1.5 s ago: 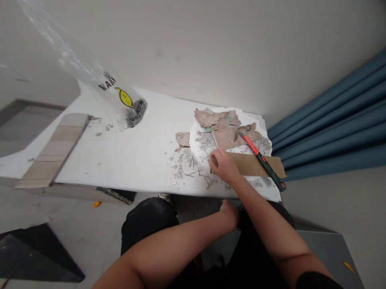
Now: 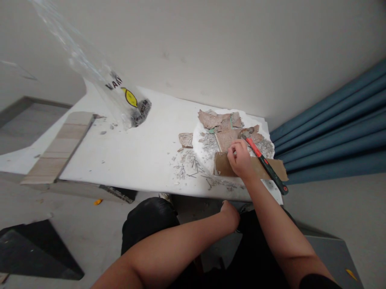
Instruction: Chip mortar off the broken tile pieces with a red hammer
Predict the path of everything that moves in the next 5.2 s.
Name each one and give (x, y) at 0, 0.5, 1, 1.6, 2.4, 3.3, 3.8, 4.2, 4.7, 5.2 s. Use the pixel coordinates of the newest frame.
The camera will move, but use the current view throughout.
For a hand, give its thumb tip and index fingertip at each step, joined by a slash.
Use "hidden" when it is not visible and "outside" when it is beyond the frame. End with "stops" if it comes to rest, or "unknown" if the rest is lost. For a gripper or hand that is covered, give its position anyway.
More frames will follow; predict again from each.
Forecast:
right hand: (230, 151)/(229, 154) (221, 154)/(221, 156) (222, 155)/(224, 156) (223, 155)/(222, 156) (222, 154)/(222, 155) (227, 149)/(226, 150) (228, 151)/(226, 152) (207, 164)/(207, 165) (220, 154)/(221, 156) (220, 154)/(220, 155)

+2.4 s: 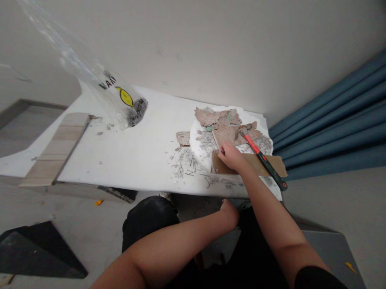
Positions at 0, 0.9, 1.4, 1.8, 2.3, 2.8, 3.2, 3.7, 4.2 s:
right hand: (220, 151)/(220, 153) (224, 146)/(224, 147) (225, 149)/(223, 149) (204, 162)/(204, 163) (217, 151)/(219, 153) (217, 151)/(217, 153) (218, 153)/(216, 156) stops

